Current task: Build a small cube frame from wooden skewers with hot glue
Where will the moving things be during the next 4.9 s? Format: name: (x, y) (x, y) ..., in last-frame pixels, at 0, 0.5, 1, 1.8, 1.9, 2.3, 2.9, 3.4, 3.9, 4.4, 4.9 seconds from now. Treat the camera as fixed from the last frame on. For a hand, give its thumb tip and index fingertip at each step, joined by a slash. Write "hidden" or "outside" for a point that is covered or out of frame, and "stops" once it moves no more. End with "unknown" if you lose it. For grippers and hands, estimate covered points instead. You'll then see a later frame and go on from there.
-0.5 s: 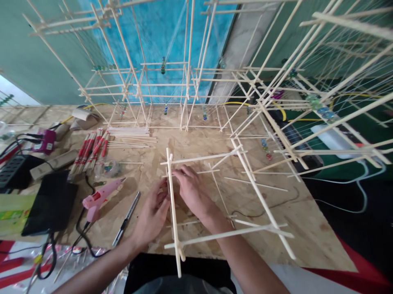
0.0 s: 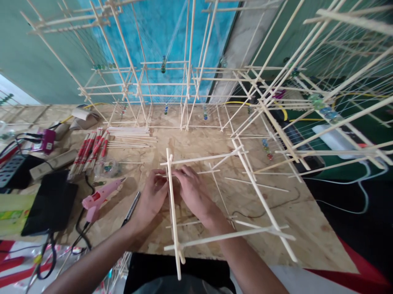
left hand: (172, 180)/(167, 175) (176, 174)/(172, 173) (175, 172)/(176, 168) (179, 175)/(179, 167) (180, 177)/(176, 165) (178, 172)/(178, 166) (169, 178)/(167, 176) stops
right hand: (180, 180)/(167, 174) (179, 183)/(167, 175) (178, 179)/(167, 174) (178, 180)/(166, 174) (179, 180)/(167, 174) (176, 183)/(166, 173) (181, 179)/(167, 172) (182, 180)/(167, 171) (177, 179)/(167, 173) (173, 177)/(169, 175) (174, 177)/(167, 176)

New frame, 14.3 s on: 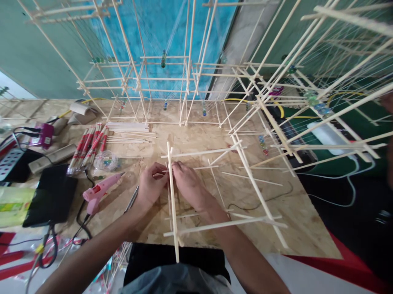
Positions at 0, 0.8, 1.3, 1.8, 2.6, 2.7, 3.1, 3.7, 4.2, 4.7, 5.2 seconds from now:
left hand: (172, 174)/(169, 172) (169, 170)/(168, 172) (167, 173)/(167, 171) (164, 175)/(168, 171) (166, 175)/(168, 171) (166, 174)/(168, 171) (169, 172)/(168, 172) stops

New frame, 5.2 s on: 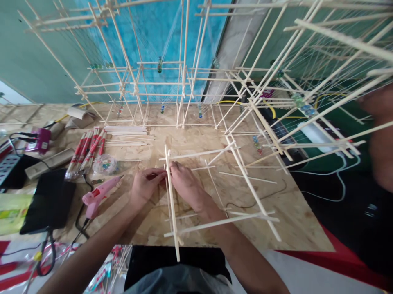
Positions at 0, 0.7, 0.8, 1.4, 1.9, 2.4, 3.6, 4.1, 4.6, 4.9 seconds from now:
small wooden skewer cube frame: (203, 188) (202, 188) (202, 188) (202, 187) (202, 187) (202, 187) (204, 173) (185, 178) (181, 175) (182, 176)
left hand: (169, 173)/(167, 173) (169, 174)/(167, 173) (169, 174)/(167, 173) (169, 174)/(166, 174) (169, 173)/(167, 173) (169, 175)/(167, 172) (161, 195)/(162, 198) (152, 202)/(155, 197) (158, 212)/(160, 194) (157, 214)/(159, 197)
right hand: (173, 172)/(167, 169) (172, 172)/(167, 168) (172, 172)/(166, 168) (174, 172)/(167, 169) (174, 171)/(167, 170) (171, 172)/(166, 170) (217, 226)/(192, 212) (238, 227)/(237, 215) (205, 212)/(203, 201) (204, 212)/(202, 203)

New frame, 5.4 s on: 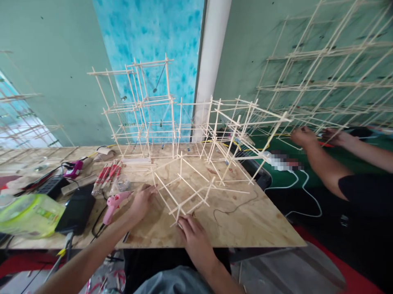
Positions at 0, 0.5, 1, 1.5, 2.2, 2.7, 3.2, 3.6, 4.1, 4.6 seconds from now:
small wooden skewer cube frame: (182, 188) (179, 190) (180, 192) (183, 199) (179, 190) (178, 186) (178, 186) (177, 185) (178, 181) (172, 183)
left hand: (154, 194)/(159, 190) (149, 197)/(151, 185) (166, 232)/(170, 215) (157, 201)/(160, 206) (161, 217)/(164, 215) (161, 211)/(163, 211) (160, 210)/(162, 212) (160, 211)/(162, 211) (169, 218)/(169, 208) (154, 216)/(148, 220)
right hand: (180, 225)/(175, 220) (188, 228)/(183, 220) (205, 214)/(197, 207) (219, 211)/(203, 199) (197, 214)/(191, 213) (195, 209)/(191, 206) (195, 209)/(190, 208) (196, 209)/(191, 209) (197, 208)/(190, 206) (197, 193)/(197, 173)

